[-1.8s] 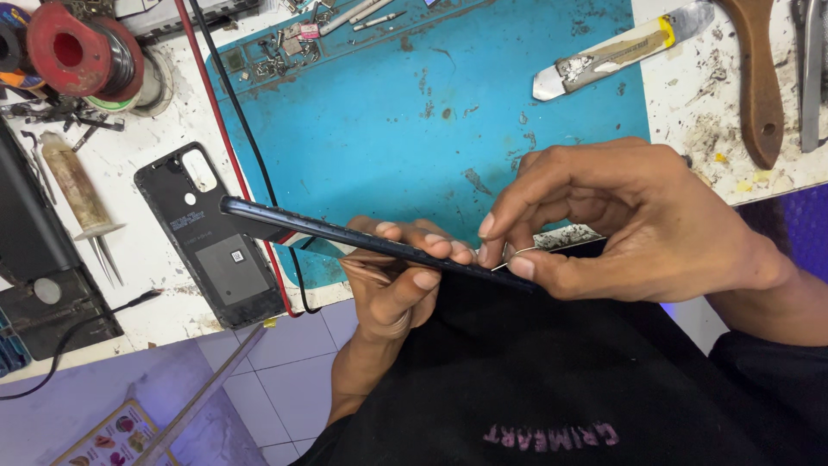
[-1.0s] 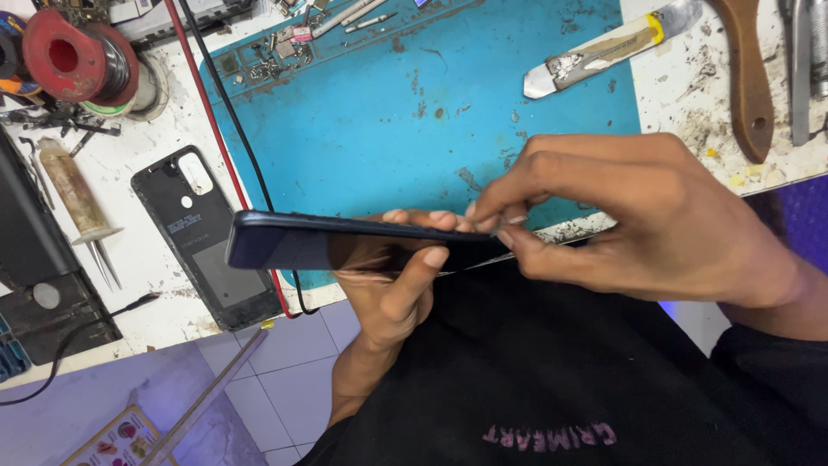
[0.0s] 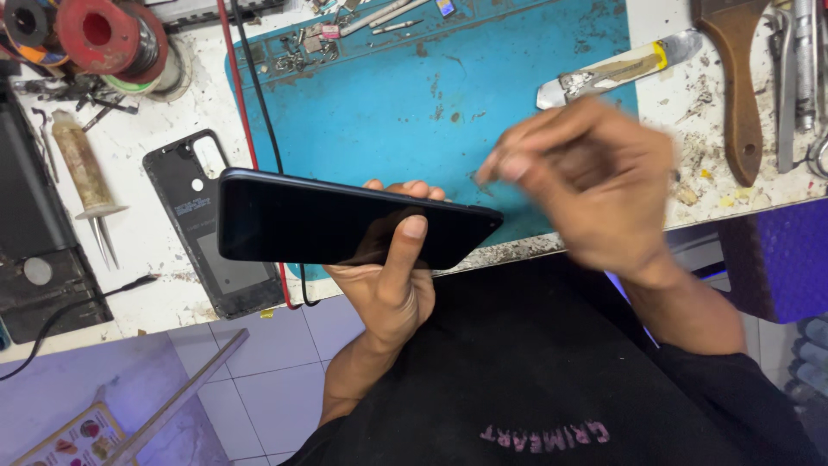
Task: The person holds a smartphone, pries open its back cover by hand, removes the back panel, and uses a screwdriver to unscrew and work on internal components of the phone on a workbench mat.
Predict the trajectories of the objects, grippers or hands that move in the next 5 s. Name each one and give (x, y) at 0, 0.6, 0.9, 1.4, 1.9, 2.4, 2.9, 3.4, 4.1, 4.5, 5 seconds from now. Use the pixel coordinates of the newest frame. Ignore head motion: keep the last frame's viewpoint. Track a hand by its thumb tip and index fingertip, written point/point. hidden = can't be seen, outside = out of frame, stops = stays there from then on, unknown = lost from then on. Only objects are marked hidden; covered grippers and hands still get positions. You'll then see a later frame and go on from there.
smartphone without back cover: (356, 223) (275, 169) (82, 253) (61, 278) (93, 267) (106, 269) (117, 292) (132, 296) (476, 208) (459, 180) (437, 282)
small SIM card tray: hidden hidden hidden hidden (191, 216) (214, 222) (207, 226) stops
left hand: (416, 224)/(378, 189) (354, 191)/(332, 150) (188, 224)/(151, 188) (101, 247)/(81, 227) (120, 246)/(106, 217) (131, 256)/(122, 222) (141, 283)/(122, 250) (206, 273)/(173, 248) (291, 260)/(421, 231) (427, 253)/(439, 217) (451, 252)/(448, 229)
right hand: (496, 164)/(503, 150) (443, 183)/(433, 169) (299, 197)/(291, 171) (162, 211)/(177, 206) (179, 202)/(201, 198) (203, 199)/(216, 190) (191, 208)/(205, 187) (246, 325)/(202, 261) (543, 240)/(533, 237) (538, 220)/(536, 147) (531, 212)/(534, 208)

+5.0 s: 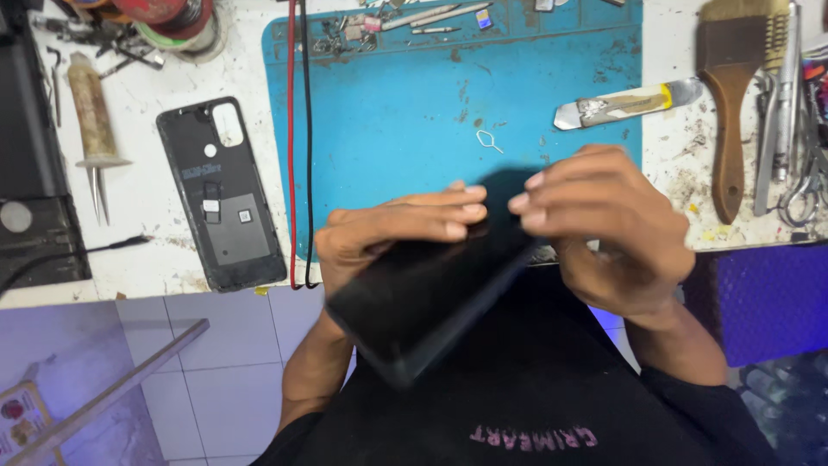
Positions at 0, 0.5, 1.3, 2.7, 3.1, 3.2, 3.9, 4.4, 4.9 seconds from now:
smartphone without back cover: (440, 278) (440, 183) (350, 211) (466, 203) (462, 195) (463, 199) (431, 203) (454, 168) (472, 157)
flat pry blade with yellow tape: (627, 104) (627, 104) (619, 110) (685, 83) stops
left hand: (458, 250)/(458, 228) (446, 240)/(430, 199) (381, 253)/(350, 226) (456, 257)/(425, 136) (449, 262)/(410, 156) (446, 270)/(406, 163) (411, 274)/(379, 165) (435, 236)/(402, 123) (413, 220)/(383, 110)
right hand: (534, 223)/(539, 220) (522, 208)/(528, 164) (618, 136)/(619, 94) (524, 253)/(492, 140) (526, 176)/(503, 115) (520, 145)/(501, 107) (551, 104)/(530, 76) (522, 233)/(504, 100) (534, 219)/(503, 89)

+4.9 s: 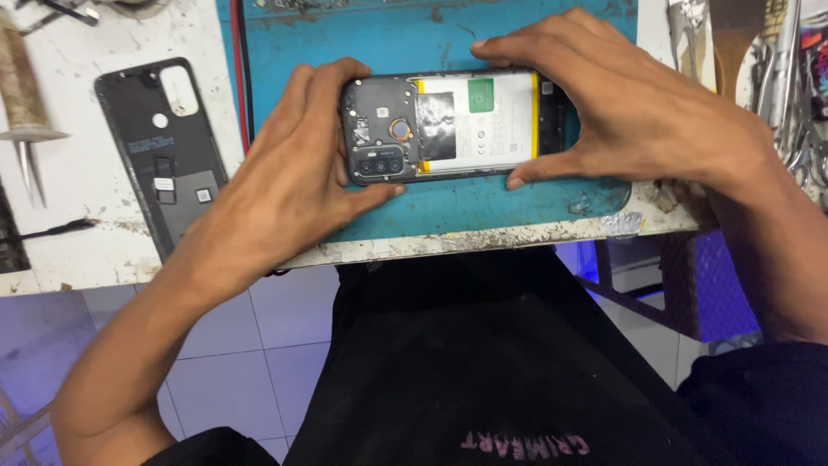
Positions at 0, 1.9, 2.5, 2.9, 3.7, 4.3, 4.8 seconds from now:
cream-handled screwdriver: hidden hidden hidden (670, 102) (612, 84) (408, 57) (422, 109)
left hand: (393, 195)/(358, 73) (389, 203)/(380, 19) (383, 210)/(385, 34) (375, 214)/(380, 48) (371, 208)/(379, 101) (356, 205)/(373, 110) (356, 202)/(363, 114)
right hand: (521, 195)/(490, 51) (750, 43)/(760, 51) outside/(813, 77) (799, 95)/(789, 74) (562, 115)/(551, 99) (422, 96)/(432, 95) (428, 140)/(405, 116)

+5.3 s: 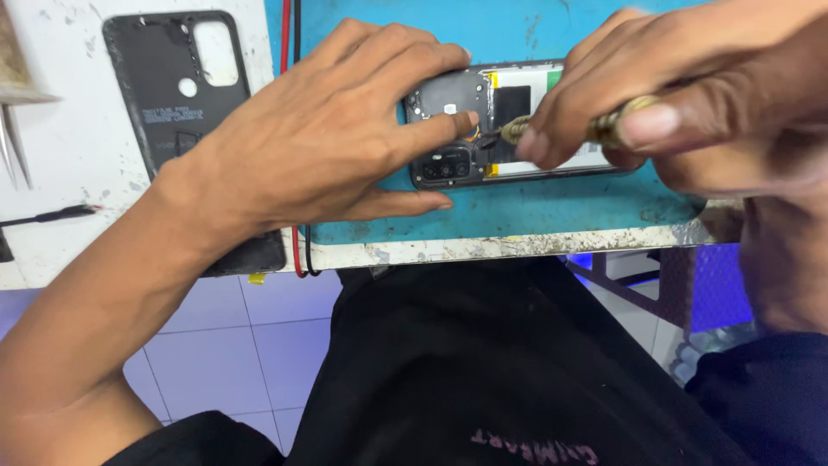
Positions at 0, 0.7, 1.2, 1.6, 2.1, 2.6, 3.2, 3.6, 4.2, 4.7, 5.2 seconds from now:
cream-handled screwdriver: (576, 129) (550, 141) (558, 120) (570, 107) (561, 98) (556, 108) (579, 117) (533, 101) (575, 8) (539, 24) (574, 53)
left hand: (440, 207)/(458, 122) (483, 152)/(513, 118) (489, 187)/(520, 61) (411, 117)/(413, 53) (482, 173)/(477, 80) (451, 197)/(488, 29) (462, 195)/(463, 87) (466, 189)/(462, 88) (425, 74)/(413, 51) (367, 37)/outside (384, 34)/(377, 13)
right hand: (572, 147)/(559, 116) (564, 193)/(555, 161) (550, 155)/(536, 139) (554, 155)/(542, 148) (559, 158)/(539, 156) (572, 134)/(555, 130) (607, 120)/(595, 112) (533, 102)/(514, 56) (563, 54)/(556, 23) (548, 59)/(517, 40) (524, 124)/(521, 73)

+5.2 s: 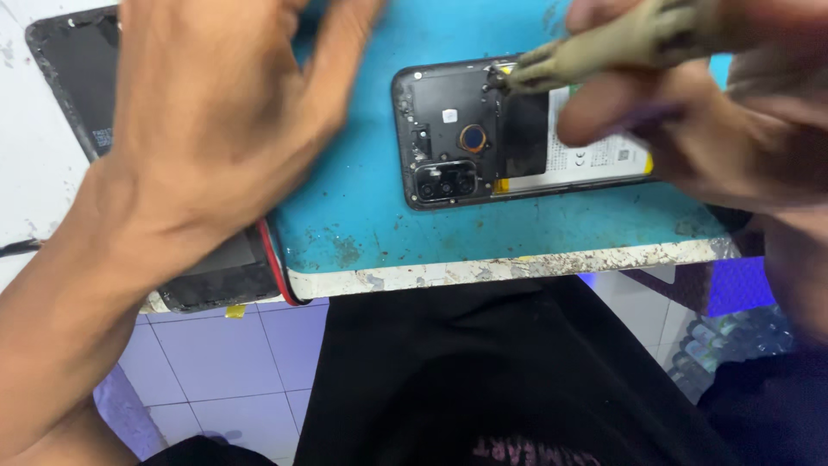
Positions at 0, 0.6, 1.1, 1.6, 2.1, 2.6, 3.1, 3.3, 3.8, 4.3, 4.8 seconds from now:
cream-handled screwdriver: (608, 45) (552, 76) (548, 52) (542, 47) (596, 33) (602, 46) (585, 46) (619, 13) outside outside outside
left hand: (364, 28)/(355, 0) (520, 123)/(496, 68) (484, 115)/(499, 72) unknown
right hand: (541, 134)/(538, 73) (612, 84)/(536, 91) (617, 110)/(545, 73) (608, 118)/(551, 55) (611, 109)/(573, 27) (650, 82)/outside (638, 57)/outside (595, 88)/outside outside outside outside

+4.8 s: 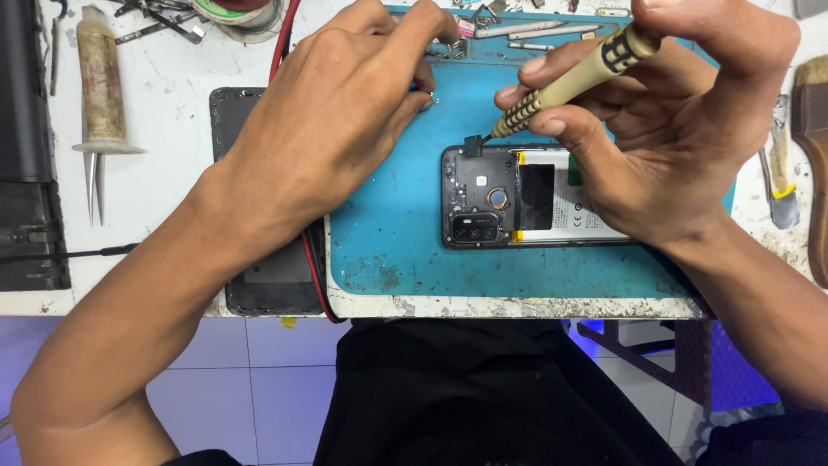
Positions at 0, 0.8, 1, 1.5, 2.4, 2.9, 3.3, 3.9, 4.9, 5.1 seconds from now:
cream-handled screwdriver: (572, 82) (504, 102) (502, 102) (501, 109) (492, 115) (502, 138) (504, 115) (509, 111) (489, 113) (499, 118)
left hand: (425, 94)/(438, 30) (480, 156)/(518, 76) (469, 150)/(503, 83) (474, 153)/(492, 111) (484, 189)/(495, 40) (499, 182)/(520, 50) (495, 177)/(494, 46) (466, 203)/(489, 87) (454, 172)/(470, 90) (453, 162)/(480, 73)
right hand: (548, 102)/(657, 29) (538, 107)/(539, 48) (535, 114)/(540, 49) (532, 112)/(557, 66) (527, 101)/(523, 80) (510, 119)/(507, 79) (519, 89)/(518, 65) (560, 112)/(555, 100) (537, 123)/(528, 98) (526, 119)/(516, 91)

